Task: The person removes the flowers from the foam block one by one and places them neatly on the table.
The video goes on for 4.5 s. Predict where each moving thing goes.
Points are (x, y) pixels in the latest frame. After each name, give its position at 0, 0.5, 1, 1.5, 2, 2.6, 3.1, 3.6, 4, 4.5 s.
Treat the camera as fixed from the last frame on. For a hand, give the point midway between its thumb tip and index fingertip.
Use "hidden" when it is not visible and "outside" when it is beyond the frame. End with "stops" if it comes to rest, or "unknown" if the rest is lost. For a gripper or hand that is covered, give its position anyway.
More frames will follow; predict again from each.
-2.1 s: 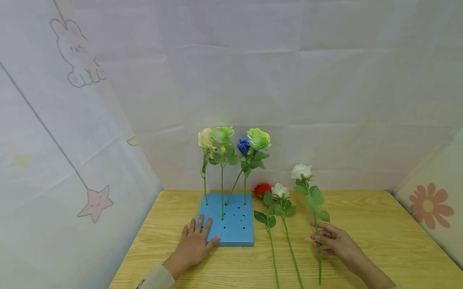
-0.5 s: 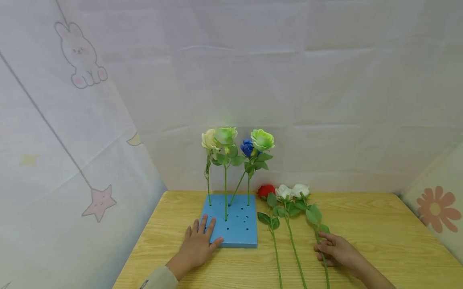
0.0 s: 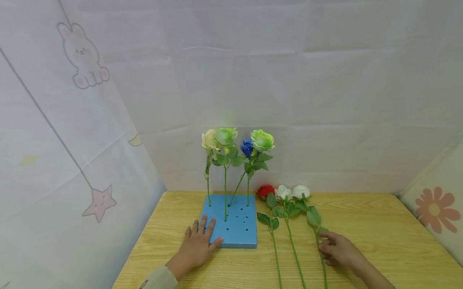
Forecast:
right hand: (314, 241) (312, 234) (299, 223) (283, 215) (269, 209) (256, 203) (247, 202) (238, 201) (232, 199) (226, 198)

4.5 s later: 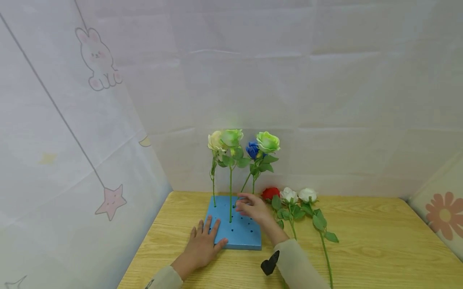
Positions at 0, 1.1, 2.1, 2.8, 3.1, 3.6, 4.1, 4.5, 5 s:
light green rose: (231, 171) (231, 171) (231, 170) (233, 163) (232, 161) (235, 166) (242, 174) (252, 180) (260, 184)
right hand: (231, 199) (225, 198) (221, 198) (221, 193) (220, 192) (225, 200) (233, 210) (243, 215) (253, 221)

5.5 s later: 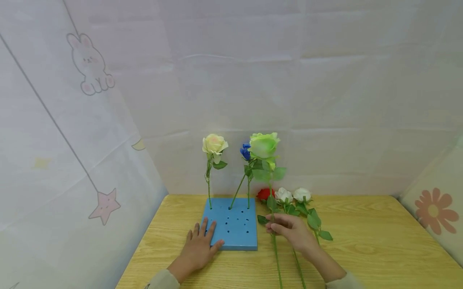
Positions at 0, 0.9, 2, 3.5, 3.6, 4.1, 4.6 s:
light green rose: (271, 185) (300, 189) (328, 199) (339, 214) (339, 216) (338, 221) (336, 224)
right hand: (263, 222) (289, 224) (321, 230) (339, 245) (339, 246) (338, 253) (336, 254)

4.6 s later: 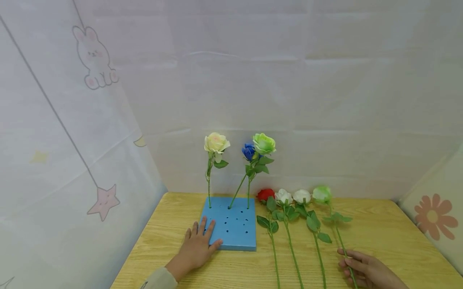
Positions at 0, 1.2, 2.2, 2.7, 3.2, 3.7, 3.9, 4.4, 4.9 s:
right hand: (335, 256) (332, 261) (331, 239) (319, 229) (308, 220) (296, 215) (293, 213) (284, 209) (272, 204)

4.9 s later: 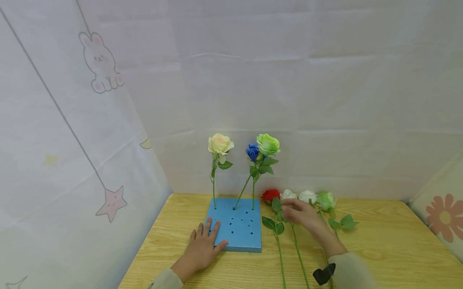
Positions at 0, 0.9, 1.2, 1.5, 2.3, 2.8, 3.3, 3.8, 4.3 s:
green rose with pale center: (253, 172) (253, 172) (253, 172) (253, 172) (253, 172) (253, 171) (249, 167) (249, 160) (256, 164)
right hand: (277, 205) (258, 199) (253, 198) (249, 196) (240, 194) (233, 194) (230, 190) (232, 188) (240, 191)

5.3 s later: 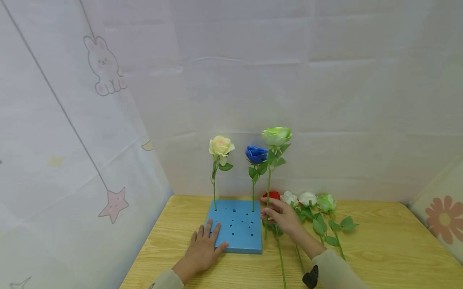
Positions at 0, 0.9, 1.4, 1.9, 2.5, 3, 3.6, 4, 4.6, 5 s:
green rose with pale center: (270, 173) (297, 189) (311, 200) (328, 208) (348, 220) (357, 229) (357, 233) stops
right hand: (257, 205) (286, 219) (302, 230) (322, 236) (346, 247) (357, 256) (357, 259) (362, 260) (362, 255) (355, 242)

